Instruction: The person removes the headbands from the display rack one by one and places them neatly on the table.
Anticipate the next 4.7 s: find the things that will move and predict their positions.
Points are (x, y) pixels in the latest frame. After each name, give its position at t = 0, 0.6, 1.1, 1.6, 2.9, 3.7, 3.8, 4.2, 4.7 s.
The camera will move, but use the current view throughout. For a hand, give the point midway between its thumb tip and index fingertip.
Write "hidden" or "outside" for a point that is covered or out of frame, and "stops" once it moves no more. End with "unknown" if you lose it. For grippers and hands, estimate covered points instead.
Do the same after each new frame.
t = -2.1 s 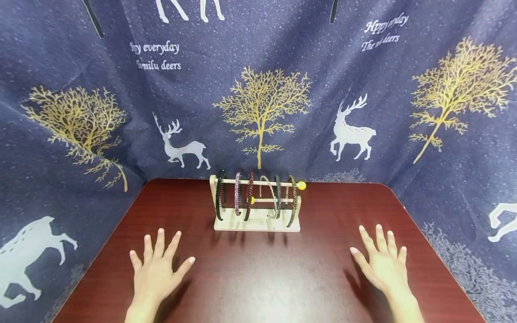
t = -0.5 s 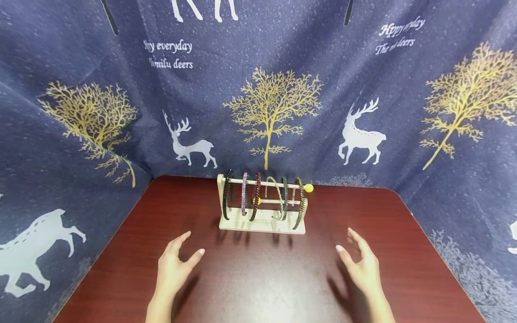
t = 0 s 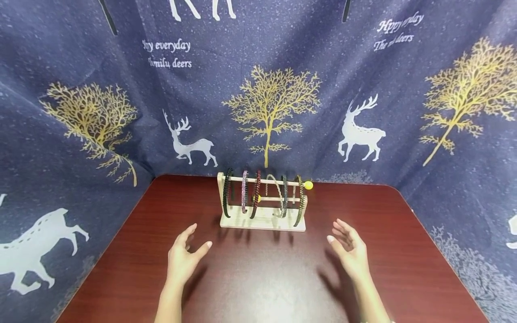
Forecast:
gold and black patterned headband: (301, 195) (301, 195) (301, 195) (301, 195) (302, 193) (303, 193) (304, 191) (308, 181) (322, 180)
left hand: (201, 235) (212, 226) (218, 220) (223, 216) (230, 216) stops
right hand: (334, 231) (323, 224) (316, 219) (309, 216) (300, 216) (303, 216) (303, 215) (304, 210) (316, 210)

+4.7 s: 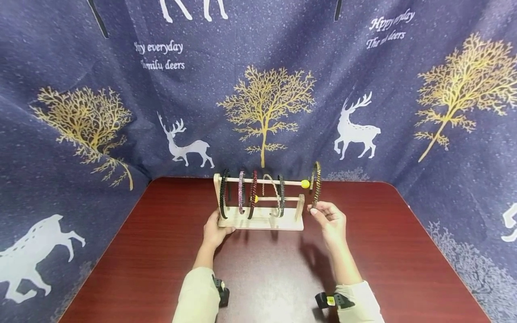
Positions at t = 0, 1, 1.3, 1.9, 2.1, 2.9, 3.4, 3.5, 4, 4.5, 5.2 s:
gold and black patterned headband: (318, 179) (329, 176) (329, 174) (322, 178) (320, 180) (311, 187) stops
right hand: (312, 208) (327, 209) (328, 208) (324, 208) (323, 209) (317, 213) (316, 216) (316, 216) (321, 210) (320, 208) (315, 207)

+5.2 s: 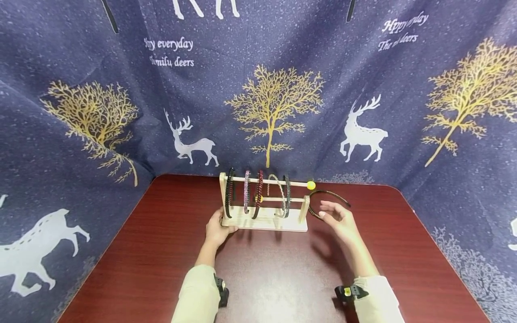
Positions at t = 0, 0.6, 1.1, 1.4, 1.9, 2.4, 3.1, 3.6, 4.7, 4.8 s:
dark gray glitter headband: (288, 191) (288, 191) (288, 191) (288, 191) (288, 191) (289, 192) (290, 186) (304, 181) (326, 165) (328, 164)
right hand: (321, 209) (312, 208) (304, 209) (299, 208) (290, 211) (288, 215) (290, 213) (301, 209) (320, 201) (322, 201)

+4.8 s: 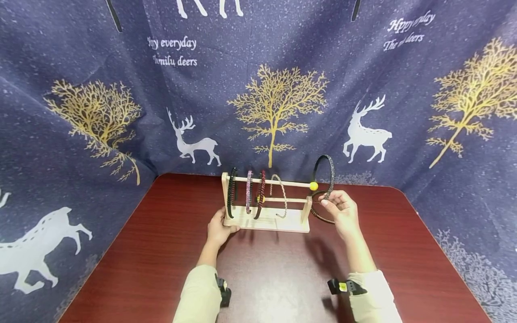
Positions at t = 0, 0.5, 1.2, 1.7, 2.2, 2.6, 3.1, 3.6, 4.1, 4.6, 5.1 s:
dark gray glitter headband: (331, 165) (343, 168) (362, 174) (374, 181) (381, 189) (377, 189) (376, 190) (369, 194) (365, 198) stops
right hand: (325, 202) (336, 201) (355, 204) (369, 210) (376, 213) (376, 214) (379, 216) (374, 218) (372, 220) (370, 220) (374, 213)

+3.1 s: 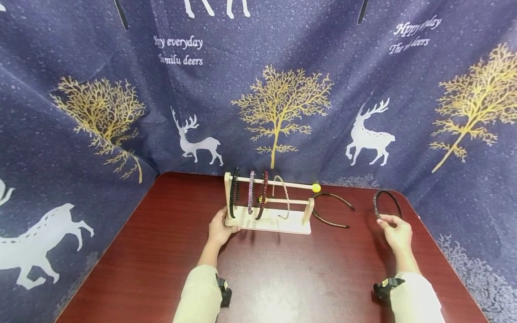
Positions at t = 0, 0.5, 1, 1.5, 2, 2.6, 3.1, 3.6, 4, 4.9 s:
dark gray glitter headband: (379, 193) (372, 196) (368, 201) stops
right hand: (381, 219) (376, 221) (374, 223) (372, 223) (376, 216) (370, 213) (363, 212) (349, 211) (334, 209) (302, 210)

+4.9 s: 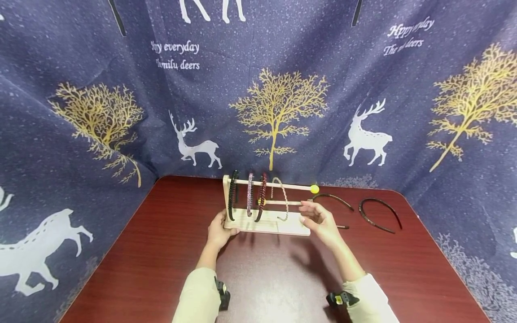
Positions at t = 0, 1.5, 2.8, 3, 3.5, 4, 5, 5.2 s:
beige braided headband: (284, 188) (289, 175) (326, 164) (331, 162) (342, 162) (337, 181) (322, 215) (317, 217)
right hand: (301, 211) (292, 206) (325, 200) (329, 199) (337, 201) (331, 221) (307, 248) (301, 252)

